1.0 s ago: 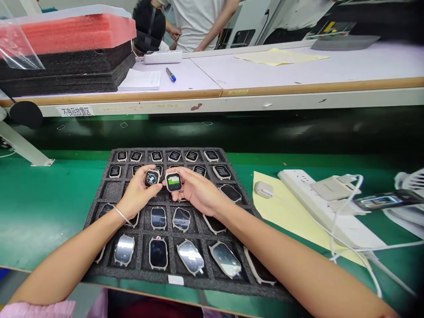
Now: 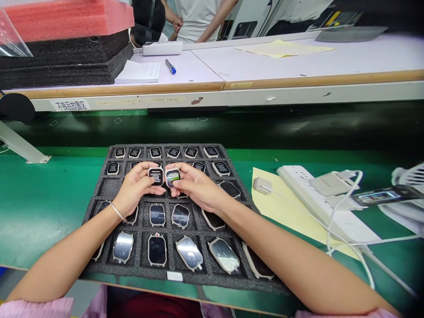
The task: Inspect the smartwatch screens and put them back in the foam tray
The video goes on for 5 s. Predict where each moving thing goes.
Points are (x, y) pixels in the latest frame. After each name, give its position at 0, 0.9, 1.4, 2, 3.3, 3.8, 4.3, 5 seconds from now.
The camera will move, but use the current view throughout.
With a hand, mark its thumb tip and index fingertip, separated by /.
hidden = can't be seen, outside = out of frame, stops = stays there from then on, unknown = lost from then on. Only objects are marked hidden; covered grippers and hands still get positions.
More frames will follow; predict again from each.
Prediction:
silver square smartwatch: (156, 177) (158, 178) (158, 179) (156, 178) hidden (148, 153) (161, 162) (162, 161)
silver square smartwatch: (173, 178) (174, 178) (174, 178) (173, 178) (188, 199) (232, 229) (187, 165) (189, 163)
right hand: (171, 184)/(166, 169) (169, 180)/(166, 170) (169, 184)/(167, 172) (170, 181)/(166, 170) (201, 231)/(166, 177) (241, 258)/(186, 184) (188, 174)/(179, 152) (193, 153)/(183, 149)

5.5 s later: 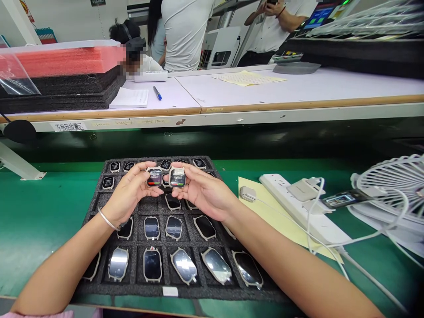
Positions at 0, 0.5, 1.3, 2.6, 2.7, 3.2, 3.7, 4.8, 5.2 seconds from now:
silver square smartwatch: (154, 178) (154, 175) (151, 173) (160, 180) (160, 180) (156, 138) outside (153, 176) (155, 182)
silver square smartwatch: (177, 177) (181, 173) (180, 173) (182, 178) (182, 178) (178, 136) outside (172, 175) (173, 180)
left hand: (151, 172)/(155, 165) (151, 170)/(154, 162) (160, 185)/(153, 160) (162, 186)/(162, 168) (161, 186)/(163, 168) (156, 154)/(156, 118) (171, 35)/outside (162, 184)/(156, 159) (163, 190)/(158, 168)
right hand: (180, 168)/(171, 165) (186, 165)/(176, 160) (181, 184)/(175, 161) (177, 186)/(175, 168) (177, 186)/(175, 167) (183, 126)/(174, 119) (217, 3)/outside (174, 182)/(168, 162) (173, 190)/(169, 171)

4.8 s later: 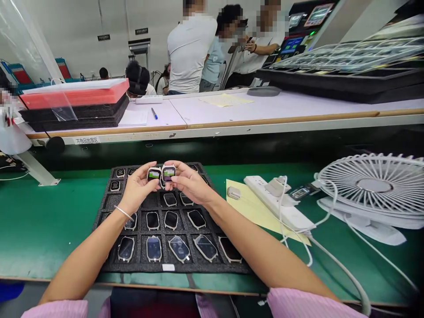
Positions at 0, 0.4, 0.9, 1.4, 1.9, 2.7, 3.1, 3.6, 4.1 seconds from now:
silver square smartwatch: (154, 175) (156, 180) (156, 184) (152, 185) (154, 185) (154, 187) (122, 184) (113, 200) (114, 201)
silver square smartwatch: (169, 174) (170, 179) (169, 181) (172, 181) (171, 182) (167, 183) (154, 194) (130, 201) (129, 199)
left hand: (162, 180)/(157, 163) (162, 186)/(158, 170) (158, 186)/(156, 173) (153, 183)/(151, 176) (150, 182)/(152, 175) (161, 193)/(155, 178) (128, 192)/(124, 180) (118, 202)/(119, 185) (176, 203)/(172, 200)
right hand: (170, 178)/(165, 165) (170, 185)/(166, 172) (169, 188)/(166, 175) (173, 174)/(170, 174) (175, 171)/(168, 174) (168, 190)/(165, 174) (153, 203)/(147, 188) (134, 201)/(133, 185) (184, 196)/(190, 197)

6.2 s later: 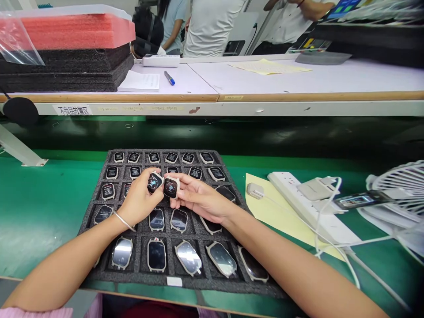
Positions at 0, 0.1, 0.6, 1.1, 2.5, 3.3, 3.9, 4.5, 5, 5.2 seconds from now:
silver square smartwatch: (154, 183) (155, 182) (154, 183) (154, 183) (155, 183) (155, 177) (161, 182) stops
left hand: (163, 186)/(161, 172) (163, 186)/(161, 172) (164, 187)/(162, 173) (163, 187)/(162, 172) (163, 187)/(162, 172) (159, 175)/(155, 166) (161, 182)/(160, 172) (162, 187)/(162, 175) (165, 188)/(162, 175) (167, 192)/(163, 175)
right hand: (176, 193)/(165, 177) (177, 192)/(166, 176) (177, 193)/(166, 177) (177, 194)/(165, 178) (177, 194)/(167, 178) (178, 179)/(170, 171) (176, 187)/(171, 175) (175, 188)/(171, 177) (176, 192)/(171, 176) (174, 192)/(171, 176)

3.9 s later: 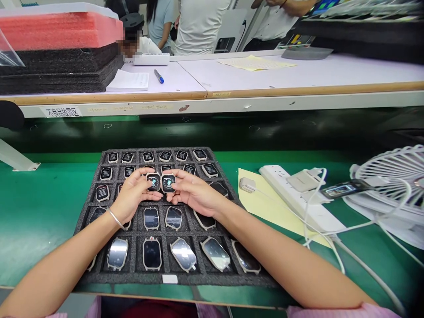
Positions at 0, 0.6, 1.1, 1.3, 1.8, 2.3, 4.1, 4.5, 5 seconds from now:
silver square smartwatch: (153, 182) (154, 184) (154, 183) (156, 183) (156, 185) (155, 185) hidden (145, 161) (150, 158)
silver square smartwatch: (168, 183) (170, 184) (171, 183) (171, 183) (173, 184) (172, 184) hidden (181, 153) (177, 158)
left hand: (154, 181)/(153, 172) (155, 186)/(155, 175) (158, 187)/(155, 174) (160, 191)/(156, 174) (155, 184)/(157, 176) (156, 184)/(156, 175) unknown

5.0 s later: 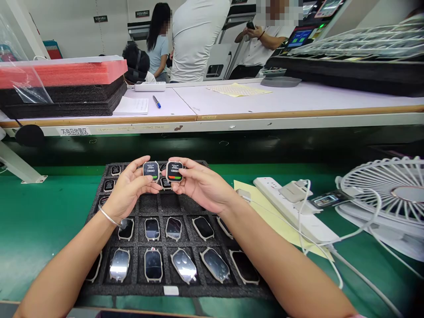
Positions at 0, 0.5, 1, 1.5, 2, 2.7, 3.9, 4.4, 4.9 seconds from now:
silver square smartwatch: (151, 171) (153, 172) (153, 173) (154, 173) (154, 173) (153, 173) (157, 177) (156, 175) (159, 109)
silver square smartwatch: (175, 171) (172, 172) (172, 173) (173, 171) (172, 171) (172, 172) (175, 174) (173, 172) (192, 106)
left hand: (156, 176)/(150, 158) (158, 183)/(152, 160) (159, 184)/(153, 161) (160, 184)/(153, 161) (160, 186)/(154, 160) (160, 185)/(154, 161) (156, 181)/(157, 166) (154, 180)/(156, 163) (164, 129)/(160, 80)
right hand: (176, 171)/(170, 161) (174, 183)/(168, 162) (173, 184)/(167, 163) (175, 183)/(168, 162) (175, 183)/(168, 162) (174, 183)/(167, 162) (172, 182)/(169, 165) (175, 169)/(169, 163) (202, 81)/(189, 84)

